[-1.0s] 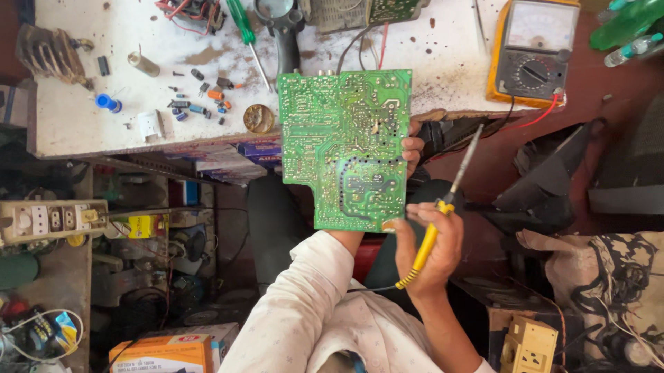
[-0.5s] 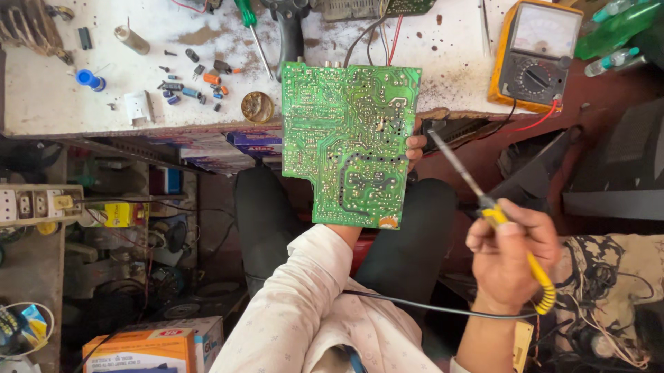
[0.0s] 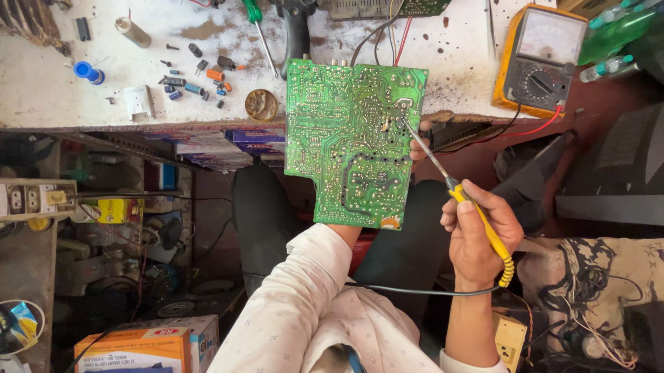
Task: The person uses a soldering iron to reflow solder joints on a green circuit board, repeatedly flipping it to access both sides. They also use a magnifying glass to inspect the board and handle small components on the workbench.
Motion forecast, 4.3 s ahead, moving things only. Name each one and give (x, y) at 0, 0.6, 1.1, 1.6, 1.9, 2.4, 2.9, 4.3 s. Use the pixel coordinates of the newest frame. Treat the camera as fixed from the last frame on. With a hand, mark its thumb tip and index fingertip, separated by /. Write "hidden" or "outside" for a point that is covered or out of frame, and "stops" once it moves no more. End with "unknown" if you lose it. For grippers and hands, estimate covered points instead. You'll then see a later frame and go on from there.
left hand: (378, 120)/(423, 127) (372, 113)/(416, 121) (373, 114)/(415, 120) (366, 115)/(404, 114) (368, 116)/(406, 115) (370, 115)/(412, 119) (372, 115)/(418, 125) (374, 122)/(413, 129)

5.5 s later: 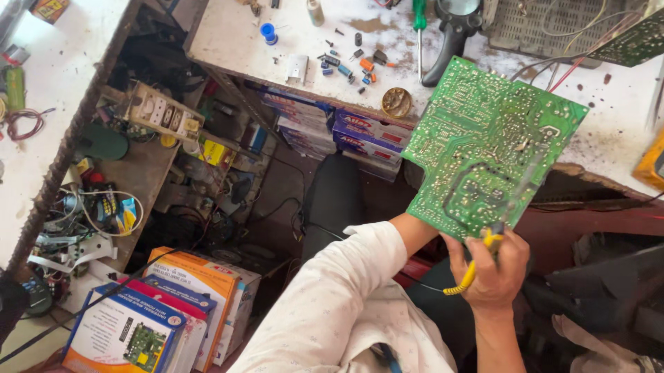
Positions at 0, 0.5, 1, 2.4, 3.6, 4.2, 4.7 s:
green circuit board: (493, 150) (494, 147) (494, 150) (490, 180) (480, 179) (516, 214) (592, 231)
yellow soldering iron: (493, 236) (521, 235) (528, 242) (528, 280) (547, 281) (542, 283) (608, 296)
left hand: (493, 167)/(505, 175) (340, 97)/(337, 95) (399, 162)/(406, 164) (530, 181)/(548, 190) (526, 172)/(537, 187) (513, 166)/(525, 181) (523, 172)/(542, 171)
right hand: (446, 236)/(471, 237) (455, 231)/(496, 237) (459, 231)/(502, 240) (463, 261)/(512, 279) (473, 278)/(528, 290) (470, 273)/(527, 286) (568, 281)/(595, 293)

